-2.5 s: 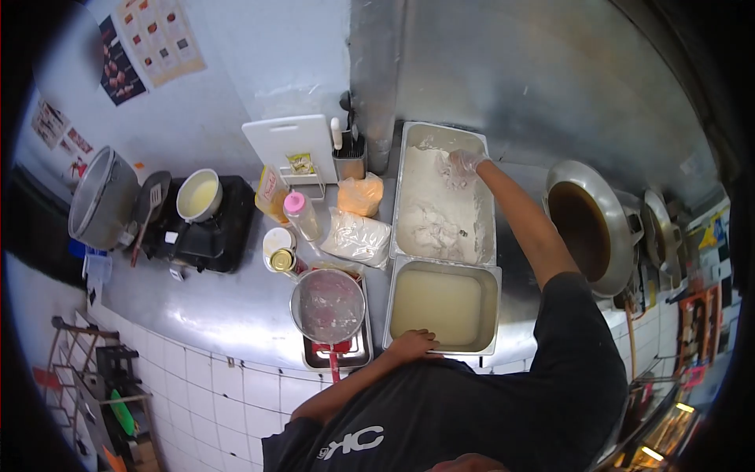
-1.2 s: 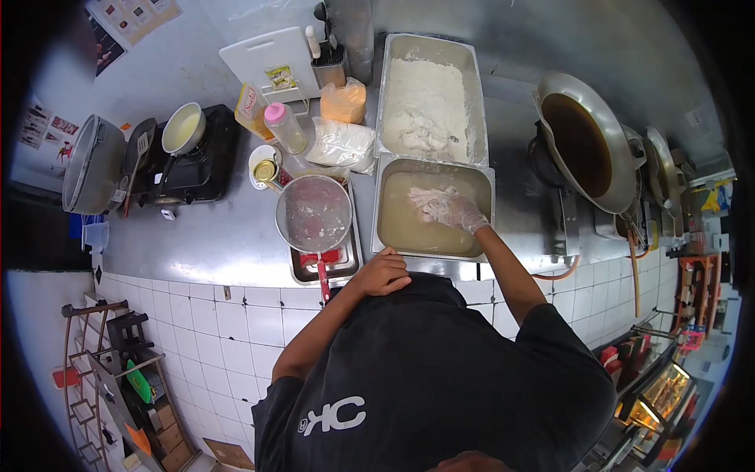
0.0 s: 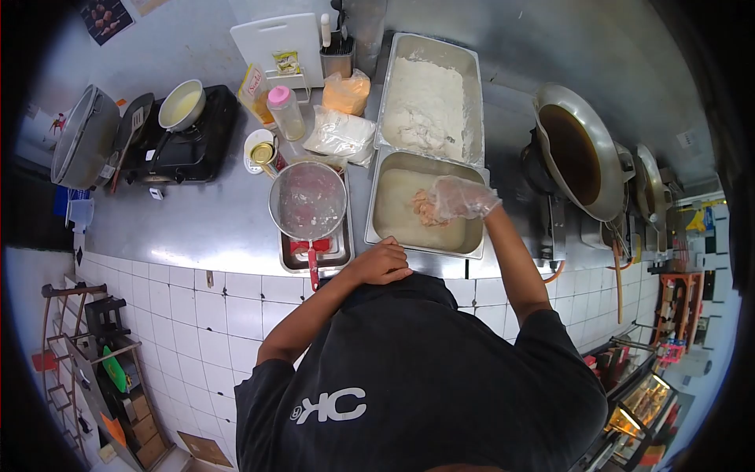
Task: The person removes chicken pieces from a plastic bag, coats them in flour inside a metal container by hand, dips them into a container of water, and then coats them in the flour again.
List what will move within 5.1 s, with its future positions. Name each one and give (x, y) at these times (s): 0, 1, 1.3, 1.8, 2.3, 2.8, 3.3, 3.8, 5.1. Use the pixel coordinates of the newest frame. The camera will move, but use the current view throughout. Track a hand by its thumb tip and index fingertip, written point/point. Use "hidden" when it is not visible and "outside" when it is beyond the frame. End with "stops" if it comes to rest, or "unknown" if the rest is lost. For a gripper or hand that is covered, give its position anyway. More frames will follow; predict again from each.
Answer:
bunch of chicken pieces: (428, 208) (437, 210) (437, 211) (435, 205) (449, 84) (431, 78) stops
left hand: (410, 273)/(400, 272) (411, 268)/(406, 265) (418, 263)/(413, 257) (412, 256)/(416, 252) stops
right hand: (439, 211)/(434, 197) (449, 214)/(449, 201) (448, 213)/(448, 201) (449, 203)/(449, 193) (446, 72)/(448, 74) (428, 127)/(428, 123) (435, 137)/(439, 134) (443, 113)/(442, 108) (438, 147)/(440, 139)

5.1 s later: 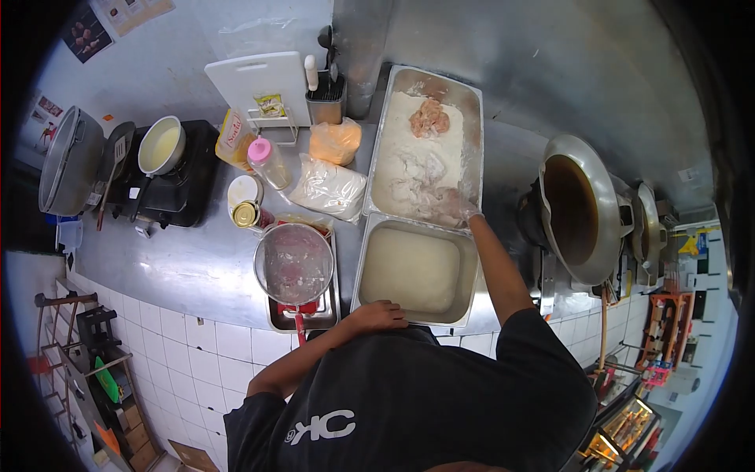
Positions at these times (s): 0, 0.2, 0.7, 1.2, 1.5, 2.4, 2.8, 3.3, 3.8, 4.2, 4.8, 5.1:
bunch of chicken pieces: (432, 195) (437, 195) (437, 187) (424, 177) (435, 175) (438, 179) (440, 179) (437, 167) (436, 171) (439, 174) stops
right hand: (432, 208)/(435, 196) (444, 195)/(448, 187) (446, 166)/(446, 163) (422, 175)/(414, 162) (432, 182)/(428, 167) (429, 217)/(432, 211) (448, 182)/(448, 175) (435, 186)/(436, 172) (433, 163)/(436, 163) (440, 182)/(441, 183) (443, 183)/(445, 182) (431, 194)/(435, 190)

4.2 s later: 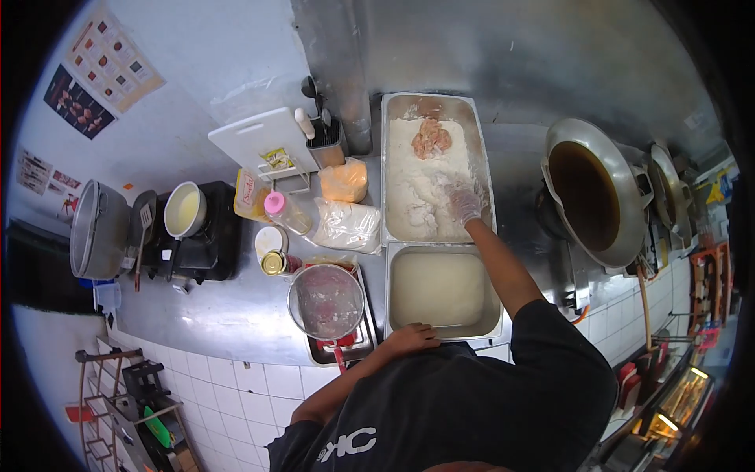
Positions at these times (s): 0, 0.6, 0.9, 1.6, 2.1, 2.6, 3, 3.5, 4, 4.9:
bunch of chicken pieces: (448, 191) (448, 196) (449, 194) (447, 166) (443, 165) (449, 195) (439, 287) (434, 280) (433, 290) (441, 291)
small chicken piece: hidden hidden hidden hidden hidden hidden (440, 310) (420, 297) (405, 286) hidden
right hand: (453, 199)/(454, 199) (456, 199)/(458, 197) (446, 212)/(451, 207) (449, 162)/(457, 156) (447, 167)/(453, 161) (466, 207)/(461, 194) (452, 298)/(449, 282) (444, 299)/(443, 290) (427, 303)/(428, 301) (430, 301)/(430, 292)

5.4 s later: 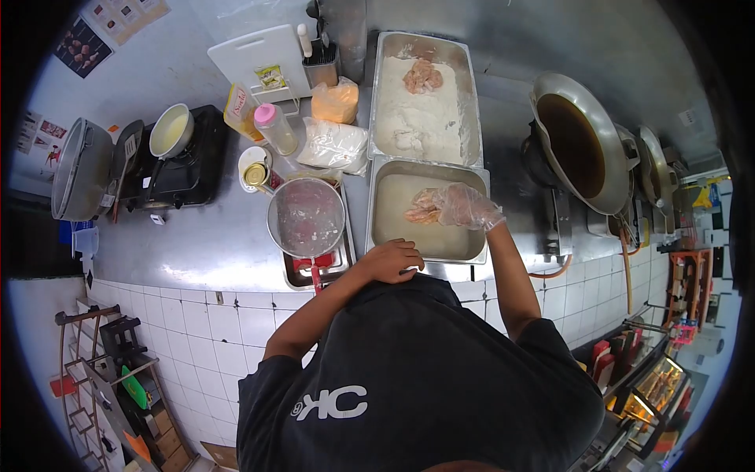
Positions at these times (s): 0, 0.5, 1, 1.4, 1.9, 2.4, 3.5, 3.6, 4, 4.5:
bunch of chicken pieces: (426, 208) (429, 213) (427, 212) (428, 213) (428, 213) (436, 215) (396, 84) stops
small chicken piece: (409, 198) (409, 198) (409, 198) (409, 198) (409, 198) (409, 198) (409, 198) (409, 198) (421, 191) (424, 204)
right hand: (446, 214)/(438, 204) (448, 220)/(450, 211) (448, 221)/(449, 212) (447, 221)/(448, 212) (449, 216)/(448, 208) (444, 193)/(436, 188) (438, 202)/(438, 190) (438, 211)/(439, 200) (430, 209)/(429, 200) (431, 202)/(437, 197)

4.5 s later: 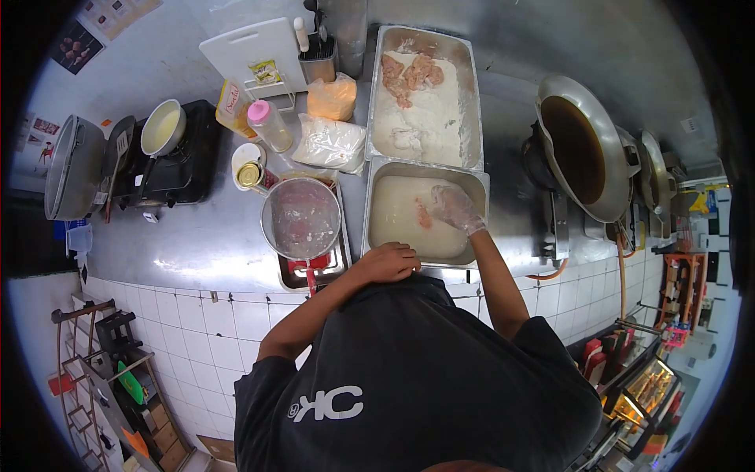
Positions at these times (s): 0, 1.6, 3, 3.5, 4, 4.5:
small chicken piece: (423, 215) (432, 214) (408, 91) stops
flour-coated chicken clump: (407, 139) (407, 139) (408, 139) (430, 133) (404, 145) (416, 143)
right hand: (429, 205)/(435, 201) (433, 215)/(438, 212) (412, 147)/(410, 130) (434, 132)/(428, 123) (395, 152)/(395, 139) (405, 152)/(406, 139)

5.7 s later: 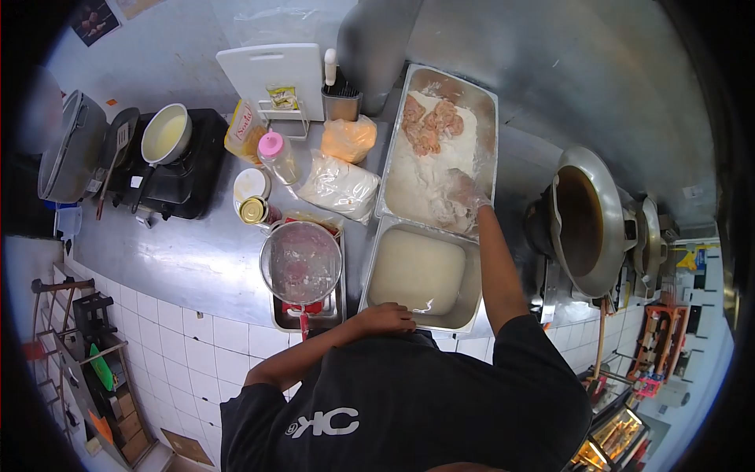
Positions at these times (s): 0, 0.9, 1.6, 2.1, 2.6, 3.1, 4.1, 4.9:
flour-coated chicken clump: (449, 203) (427, 192) (453, 209) (449, 203) (442, 199) (438, 196) (436, 207) (454, 188)
right hand: (449, 196)/(453, 180) (408, 185)/(420, 177) (456, 207)/(465, 204) (439, 211)/(447, 203) (453, 201)/(459, 196) (440, 198)/(442, 196) (438, 205)/(445, 201) (448, 179)/(458, 177)

